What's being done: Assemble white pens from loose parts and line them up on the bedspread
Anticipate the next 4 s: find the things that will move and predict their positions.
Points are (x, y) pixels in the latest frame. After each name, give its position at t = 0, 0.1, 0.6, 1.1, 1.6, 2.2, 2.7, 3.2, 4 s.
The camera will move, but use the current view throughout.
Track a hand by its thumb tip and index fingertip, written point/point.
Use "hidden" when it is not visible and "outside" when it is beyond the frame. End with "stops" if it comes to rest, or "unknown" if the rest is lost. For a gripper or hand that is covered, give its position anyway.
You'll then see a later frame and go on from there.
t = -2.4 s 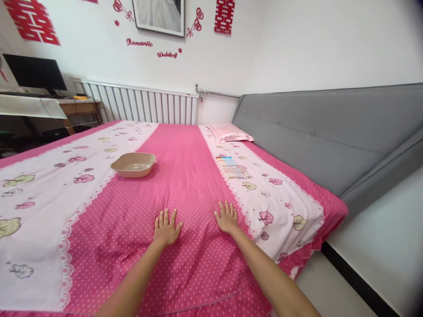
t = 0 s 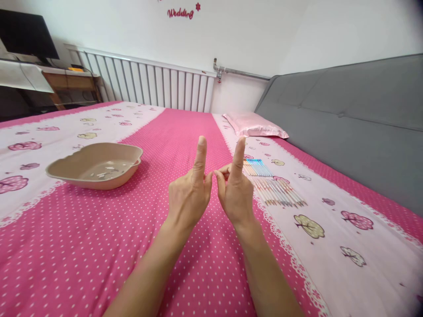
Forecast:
left hand: (215, 174)/(200, 143) (216, 174)/(200, 143) (214, 173)/(198, 143) (214, 174)/(198, 142) (213, 173)/(198, 142) (214, 172)/(193, 137) (203, 181)/(199, 172) (204, 193)/(201, 189) (203, 193)/(202, 188)
right hand: (222, 173)/(239, 142) (222, 173)/(239, 141) (221, 173)/(238, 141) (219, 174)/(236, 141) (219, 173)/(233, 143) (219, 171)/(242, 140) (228, 181)/(242, 163) (249, 186)/(261, 176) (261, 188)/(266, 186)

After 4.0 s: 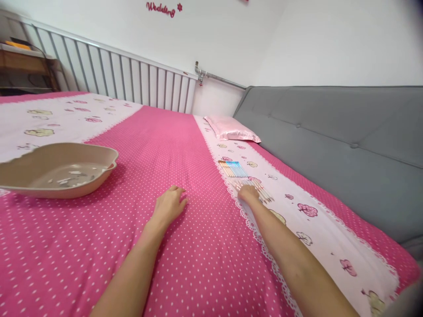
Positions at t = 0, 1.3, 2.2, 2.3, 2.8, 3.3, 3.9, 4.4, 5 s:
white pen: hidden (194, 201) (203, 186) (203, 186) (207, 184) stops
white pen: hidden (173, 190) (184, 183) (184, 183) (187, 183) (188, 183) (180, 180) (177, 180) (180, 182)
white pen: hidden (184, 202) (191, 211) stops
left hand: (186, 198)/(185, 192) (181, 191)/(184, 194) (200, 194)/(194, 192) (200, 193)/(194, 192) (196, 189)/(193, 192) (196, 188)/(192, 195) (197, 191)/(190, 181) (190, 184)/(185, 187) (189, 183)/(187, 193)
right hand: (238, 189)/(243, 188) (189, 202)/(191, 200) (211, 176)/(208, 178) (211, 175)/(209, 178) (208, 178)/(211, 181) (208, 178)/(210, 182) (210, 179)/(213, 176) stops

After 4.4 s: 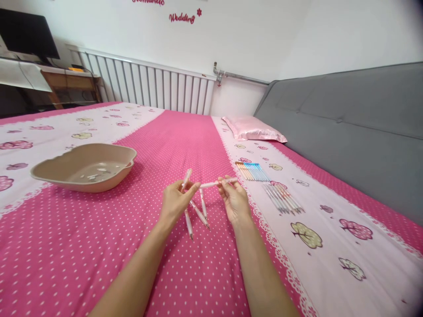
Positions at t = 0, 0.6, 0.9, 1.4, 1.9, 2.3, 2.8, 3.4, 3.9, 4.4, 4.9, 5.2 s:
white pen: (217, 183) (216, 184) (216, 184) (216, 184) (215, 183) (213, 182) (207, 185) (173, 184) hidden hidden hidden hidden
white pen: (186, 180) (190, 183) (194, 183) (190, 182) (190, 182) (183, 181) (189, 183) (166, 183) (185, 182) (205, 186) (205, 184) (208, 183)
left hand: (199, 185)/(195, 188) (199, 183)/(197, 195) (204, 190)/(201, 189) (206, 191)/(198, 183) (198, 184)/(197, 196) (193, 181)/(193, 197) (199, 185)/(198, 200) (177, 187)/(175, 195) (184, 194)/(185, 200) (198, 192)/(192, 197) (193, 182)/(197, 199) (197, 192)/(193, 183)
right hand: (221, 180)/(226, 177) (221, 181)/(225, 176) (221, 181)/(226, 177) (221, 181)/(226, 178) (220, 181)/(224, 177) (229, 178)/(234, 176) (214, 184)/(217, 182) (220, 187)/(221, 187) (193, 184)/(191, 181) (203, 181)/(204, 186) (203, 182)/(204, 179) (210, 181)/(215, 178)

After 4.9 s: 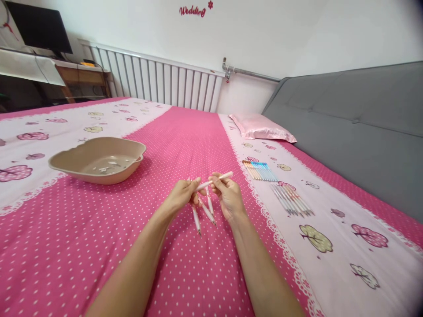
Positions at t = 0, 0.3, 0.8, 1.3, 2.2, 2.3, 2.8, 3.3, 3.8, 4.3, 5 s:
white pen: (214, 180) (217, 180) (217, 179) (216, 179) (216, 180) (216, 180) (200, 177) (185, 177) hidden hidden hidden
white pen: (210, 201) (210, 201) (210, 201) (210, 201) (210, 201) (210, 201) (210, 201) (210, 201) (210, 201) (216, 180) (220, 182)
thin white pen refill: hidden hidden hidden hidden hidden hidden hidden (222, 179) (195, 187) stops
left hand: (202, 178)/(206, 195) (205, 188)/(202, 179) (201, 178)/(197, 183) (199, 175)/(198, 193) (209, 186)/(204, 177) (209, 188)/(206, 180) (193, 175)/(190, 190) (188, 177)/(184, 178) (185, 184)/(187, 179) (212, 197)/(207, 188) (211, 189)/(208, 192)
right hand: (213, 178)/(213, 175) (219, 177)/(224, 175) (219, 177)/(223, 176) (220, 177)/(223, 175) (219, 178)/(223, 176) (219, 177)/(223, 177) (229, 175)/(232, 177) (232, 178)/(233, 179) (213, 189)/(215, 179) (214, 183)/(214, 181) (217, 178)/(220, 182)

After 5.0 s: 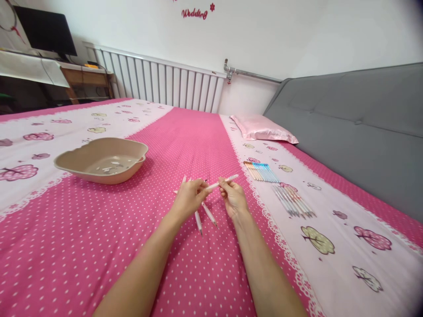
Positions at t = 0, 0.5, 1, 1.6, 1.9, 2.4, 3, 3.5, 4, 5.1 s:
white pen: (221, 182) (218, 180) (220, 178) (222, 177) (221, 178) (221, 178) (206, 178) (182, 181) hidden hidden
white pen: (208, 212) (208, 212) (208, 212) (208, 212) (208, 212) (208, 212) (208, 212) (208, 212) (204, 210) (221, 181)
left hand: (212, 189)/(209, 192) (199, 174)/(205, 192) (206, 179)/(206, 191) (209, 181)/(207, 189) (206, 179)/(206, 189) (204, 177)/(203, 194) (195, 173)/(196, 192) (179, 183)/(180, 185) (184, 193)/(186, 194) (212, 186)/(209, 197)
right hand: (218, 178)/(221, 182) (218, 179)/(220, 173) (221, 177)/(226, 173) (221, 177)/(226, 173) (222, 177)/(226, 173) (222, 177)/(227, 172) (219, 175)/(214, 176) (219, 184)/(219, 183) (205, 210)/(204, 205) (215, 180)/(219, 178)

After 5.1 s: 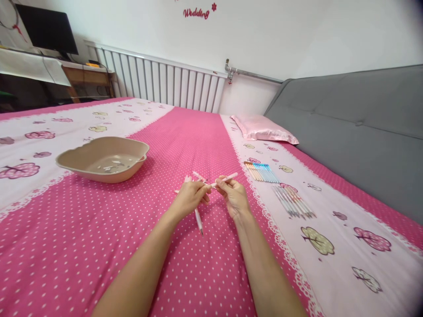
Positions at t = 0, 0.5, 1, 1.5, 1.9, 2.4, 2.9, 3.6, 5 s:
white pen: (223, 180) (220, 178) (221, 178) (219, 179) (218, 179) (209, 181) (202, 185) hidden hidden
white pen: (198, 218) (198, 218) (198, 218) (198, 218) (198, 218) (198, 218) (198, 218) (198, 214) (222, 177)
left hand: (213, 186)/(210, 196) (211, 186)/(208, 182) (211, 186)/(206, 180) (211, 186)/(206, 181) (202, 177)/(201, 194) (199, 176)/(198, 192) (202, 183)/(192, 197) (187, 182)/(187, 184) (217, 186)/(210, 180)
right hand: (216, 180)/(220, 178) (220, 177)/(224, 173) (221, 177)/(225, 173) (220, 178)/(225, 173) (218, 179)/(223, 172) (230, 175)/(233, 173) (228, 176)/(228, 180) (194, 215)/(197, 207) (223, 176)/(223, 172)

